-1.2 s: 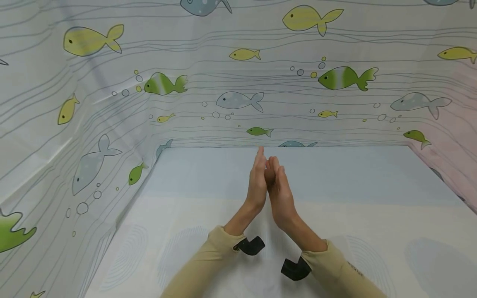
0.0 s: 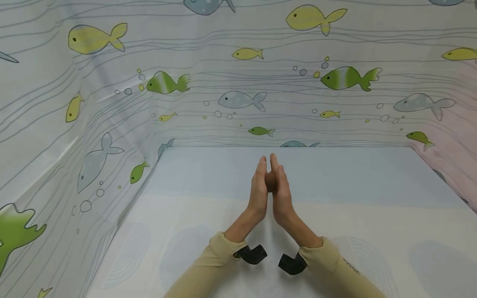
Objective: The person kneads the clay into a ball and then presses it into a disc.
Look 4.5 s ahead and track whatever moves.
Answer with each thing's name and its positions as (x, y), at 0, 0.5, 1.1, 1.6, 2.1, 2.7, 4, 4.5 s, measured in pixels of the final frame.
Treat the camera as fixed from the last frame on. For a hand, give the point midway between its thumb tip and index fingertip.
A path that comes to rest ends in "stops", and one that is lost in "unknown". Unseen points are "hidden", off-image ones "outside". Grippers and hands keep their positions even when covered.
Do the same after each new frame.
brown clay ball: (271, 181) (263, 179) (274, 179) (287, 178) (279, 180) (263, 180) (273, 179) (266, 172)
left hand: (268, 165) (248, 147) (262, 153) (276, 168) (264, 164) (250, 151) (259, 160) (251, 144)
right hand: (273, 160) (259, 176) (279, 160) (298, 144) (285, 149) (269, 165) (283, 150) (273, 169)

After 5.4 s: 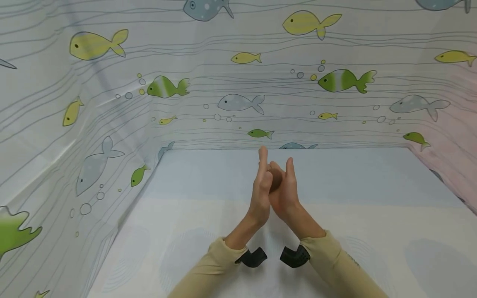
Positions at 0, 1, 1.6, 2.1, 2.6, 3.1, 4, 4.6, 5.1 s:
brown clay ball: (274, 178) (267, 177) (263, 171) (272, 170) (273, 172) (261, 173) (274, 171) (272, 173) (260, 171)
left hand: (261, 160) (251, 156) (248, 146) (259, 157) (261, 164) (246, 148) (262, 160) (263, 162) (244, 145)
right hand: (280, 169) (277, 158) (275, 159) (281, 160) (287, 146) (271, 159) (285, 148) (285, 149) (274, 160)

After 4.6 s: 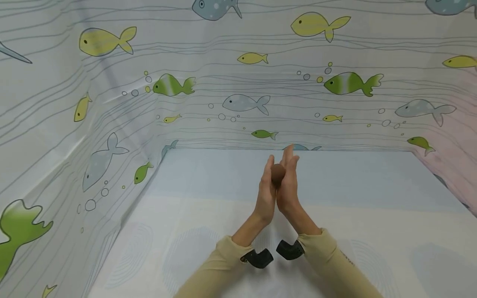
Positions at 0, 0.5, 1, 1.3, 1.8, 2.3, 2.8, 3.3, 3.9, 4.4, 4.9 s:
brown clay ball: (277, 174) (266, 172) (271, 171) (278, 172) (279, 172) (264, 174) (269, 172) (274, 176) (267, 176) (268, 172) (274, 175)
left hand: (269, 162) (250, 145) (261, 151) (266, 159) (268, 160) (252, 144) (261, 149) (263, 158) (256, 148) (258, 142) (265, 152)
right hand: (291, 150) (280, 161) (276, 164) (287, 150) (288, 149) (277, 161) (280, 160) (284, 155) (282, 161) (282, 165) (284, 161)

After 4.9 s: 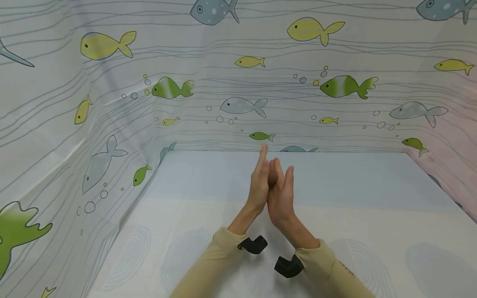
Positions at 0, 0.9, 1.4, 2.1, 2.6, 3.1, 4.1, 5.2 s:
brown clay ball: (271, 175) (266, 178) (262, 175) (270, 176) (283, 174) (279, 179) (261, 177) (283, 177)
left hand: (262, 152) (253, 154) (244, 141) (260, 152) (269, 165) (264, 166) (243, 140) (271, 165)
right hand: (280, 161) (278, 157) (274, 164) (285, 155) (300, 136) (288, 146) (272, 168) (292, 144)

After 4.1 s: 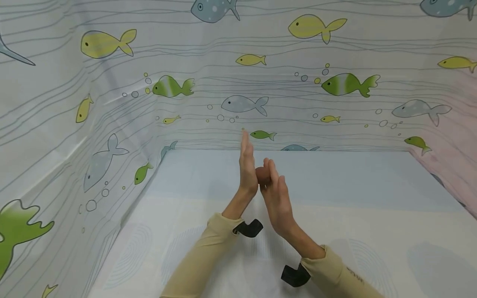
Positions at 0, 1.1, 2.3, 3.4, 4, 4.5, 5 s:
brown clay ball: (262, 175) (284, 175) (269, 177) (284, 176) (273, 179) (262, 176) (268, 184)
left hand: (244, 138) (272, 163) (251, 141) (271, 168) (258, 157) (256, 139) (271, 159)
right hand: (273, 167) (293, 142) (277, 167) (298, 140) (278, 157) (260, 172) (261, 182)

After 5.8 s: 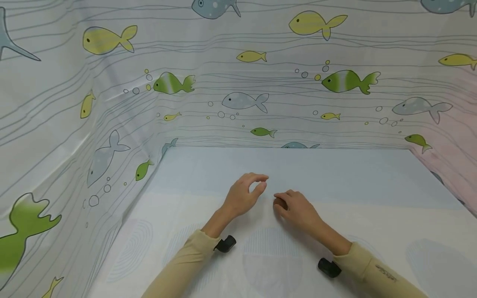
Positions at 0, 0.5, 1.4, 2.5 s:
left hand: (263, 181) (256, 182) (246, 184) (232, 168)
right hand: (271, 201) (259, 195) (246, 191) (244, 189)

